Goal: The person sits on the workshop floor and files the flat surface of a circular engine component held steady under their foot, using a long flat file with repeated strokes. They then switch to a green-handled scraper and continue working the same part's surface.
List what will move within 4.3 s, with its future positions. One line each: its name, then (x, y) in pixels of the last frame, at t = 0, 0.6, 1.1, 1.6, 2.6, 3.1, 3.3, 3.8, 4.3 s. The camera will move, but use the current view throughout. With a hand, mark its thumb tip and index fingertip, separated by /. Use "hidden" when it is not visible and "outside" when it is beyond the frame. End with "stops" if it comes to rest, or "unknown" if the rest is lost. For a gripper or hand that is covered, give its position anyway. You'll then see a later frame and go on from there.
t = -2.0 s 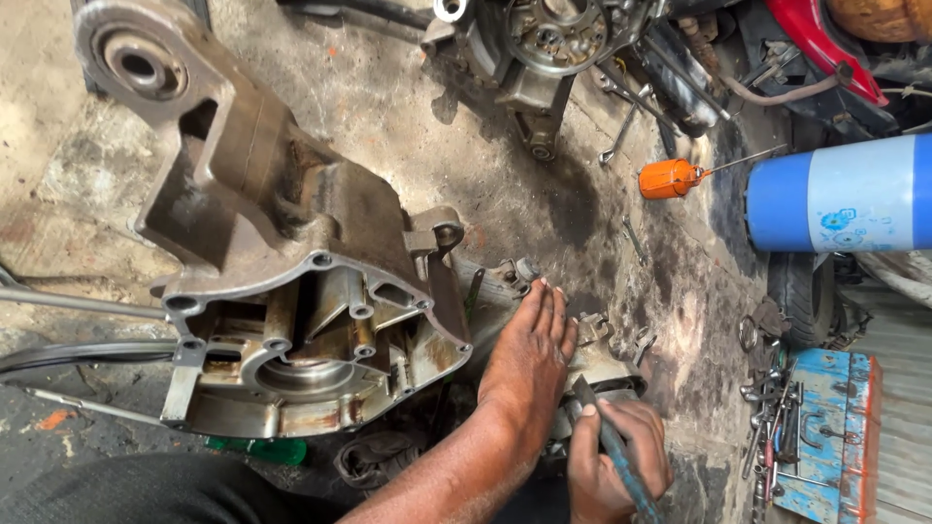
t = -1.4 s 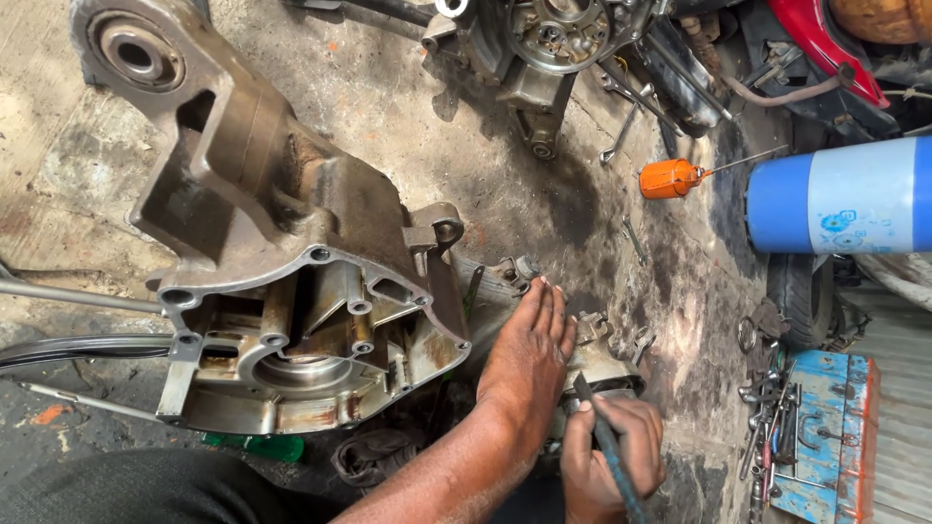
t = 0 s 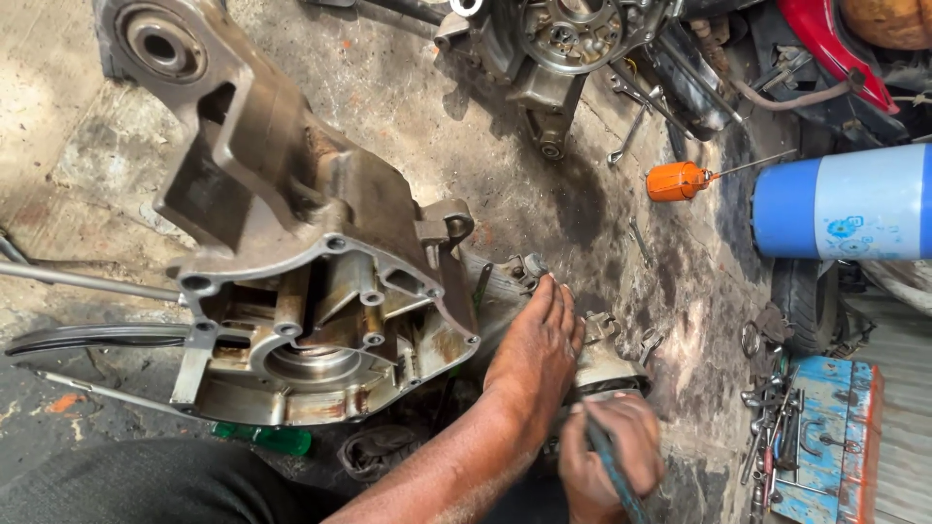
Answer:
long flat blue-grey metal file: (612, 466) (603, 473) (595, 471) (588, 466) (603, 461) stops
left hand: (539, 397)/(582, 318) (550, 382)/(580, 322) (549, 387)/(580, 318) (555, 380)/(575, 315) (556, 378)/(573, 312) (550, 387)/(574, 318) (555, 386)/(576, 316) (557, 390)/(576, 316) (558, 382)/(579, 317)

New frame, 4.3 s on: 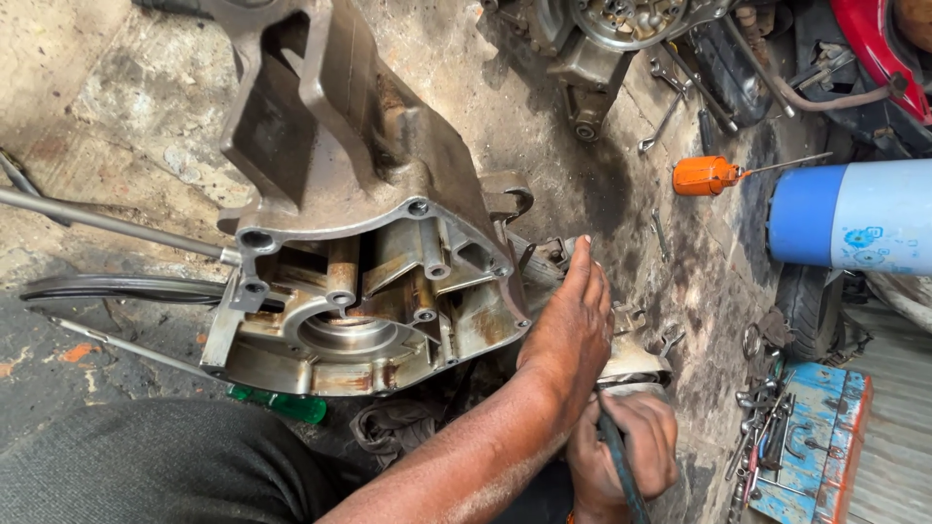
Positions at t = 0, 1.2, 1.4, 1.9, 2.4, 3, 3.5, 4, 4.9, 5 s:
long flat blue-grey metal file: (620, 460) (598, 463) (597, 465) (601, 459) (607, 456) (604, 460) (607, 459) (604, 458) (651, 441) (651, 453)
right hand: (596, 392)/(605, 402) (562, 405)/(586, 415) (566, 405)/(585, 415) (568, 393)/(591, 410) (578, 393)/(597, 410) (579, 393)/(597, 409) (583, 388)/(596, 409) (581, 389)/(596, 408) (629, 385)/(637, 390) (609, 383)/(619, 387)

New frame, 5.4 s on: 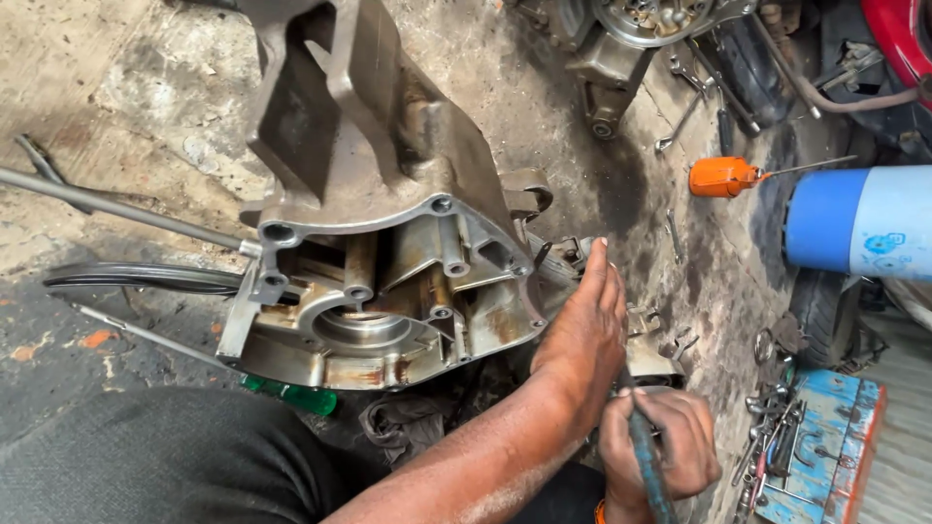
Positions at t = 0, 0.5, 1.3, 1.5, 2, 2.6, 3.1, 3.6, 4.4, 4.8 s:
long flat blue-grey metal file: (645, 448) (651, 455) (661, 448) (659, 446) (648, 451) (648, 447) (669, 447) (665, 444) (663, 446) (647, 457)
right hand: (633, 387)/(640, 399) (628, 391)/(636, 395) (632, 390)/(642, 393) (628, 386)/(639, 385) (623, 386)/(629, 389) (634, 388)/(641, 395) (652, 392)/(663, 396) (647, 386)/(659, 392) (646, 388)/(658, 392) (623, 388)/(629, 394)

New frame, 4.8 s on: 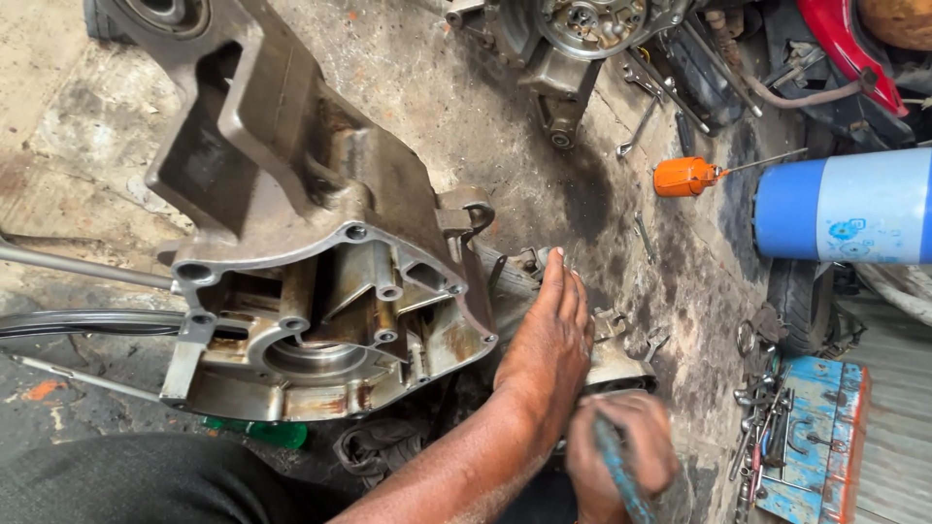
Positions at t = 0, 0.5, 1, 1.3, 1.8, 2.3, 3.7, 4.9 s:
left hand: (561, 379)/(582, 307) (562, 400)/(579, 315) (558, 381)/(581, 310) (559, 387)/(578, 311) (559, 372)/(582, 305) (565, 375)/(584, 307) (563, 389)/(584, 312) (568, 392)/(585, 310)
right hand: (593, 394)/(597, 401) (600, 390)/(605, 398) (590, 392)/(598, 399) (589, 395)/(595, 393) (580, 393)/(590, 400) (585, 392)/(596, 399) (577, 387)/(596, 400) (573, 387)/(592, 399)

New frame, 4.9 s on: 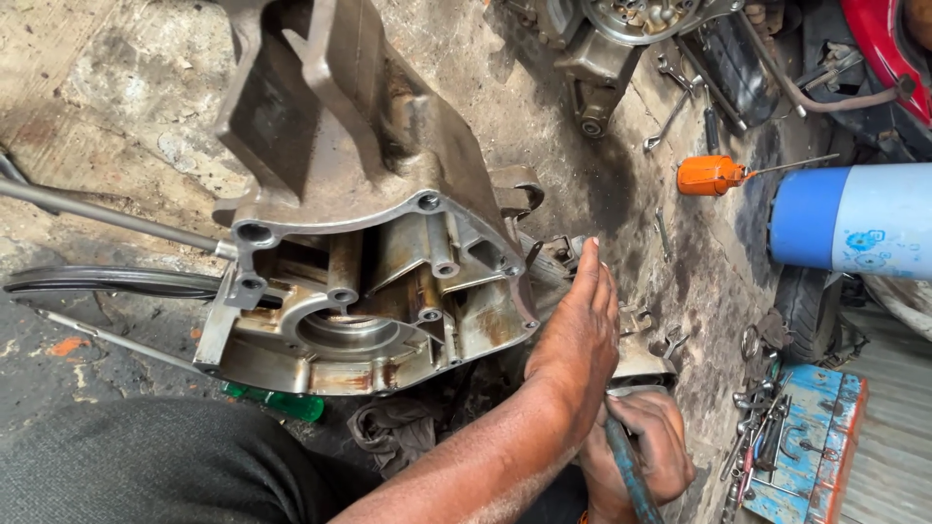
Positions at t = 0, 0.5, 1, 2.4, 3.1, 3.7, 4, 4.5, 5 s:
long flat blue-grey metal file: (625, 458) (632, 457) (626, 461) (635, 455) (631, 455) (648, 451) (642, 454) (650, 463) (635, 455)
left hand: (587, 397)/(609, 315) (581, 388)/(611, 316) (590, 386)/(608, 313) (580, 397)/(609, 317) (581, 390)/(608, 314) (585, 395)/(603, 318) (586, 387)/(610, 309) (576, 387)/(623, 317) (576, 380)/(625, 317)
right hand: (593, 392)/(612, 406) (605, 388)/(620, 402) (607, 395)/(616, 406) (616, 392)/(627, 398) (598, 396)/(617, 396) (636, 389)/(646, 397) (633, 393)/(644, 406) (635, 408)/(648, 413) (618, 401)/(632, 408)

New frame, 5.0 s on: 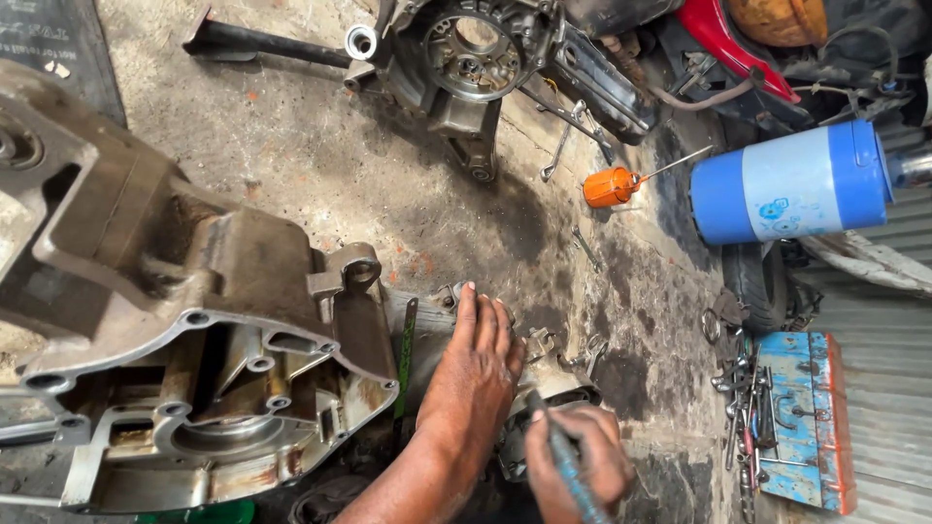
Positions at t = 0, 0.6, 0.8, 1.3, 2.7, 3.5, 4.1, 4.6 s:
long flat blue-grey metal file: (566, 461) (561, 464) (594, 459) (580, 452) (605, 456) (599, 458) (620, 455) (630, 455)
right hand: (542, 412)/(554, 416) (543, 417)/(554, 429) (572, 399)/(585, 406) (558, 400)/(570, 407) (583, 398)/(588, 407) (568, 400)/(570, 406) (582, 400)/(584, 401) (599, 398)/(606, 399)

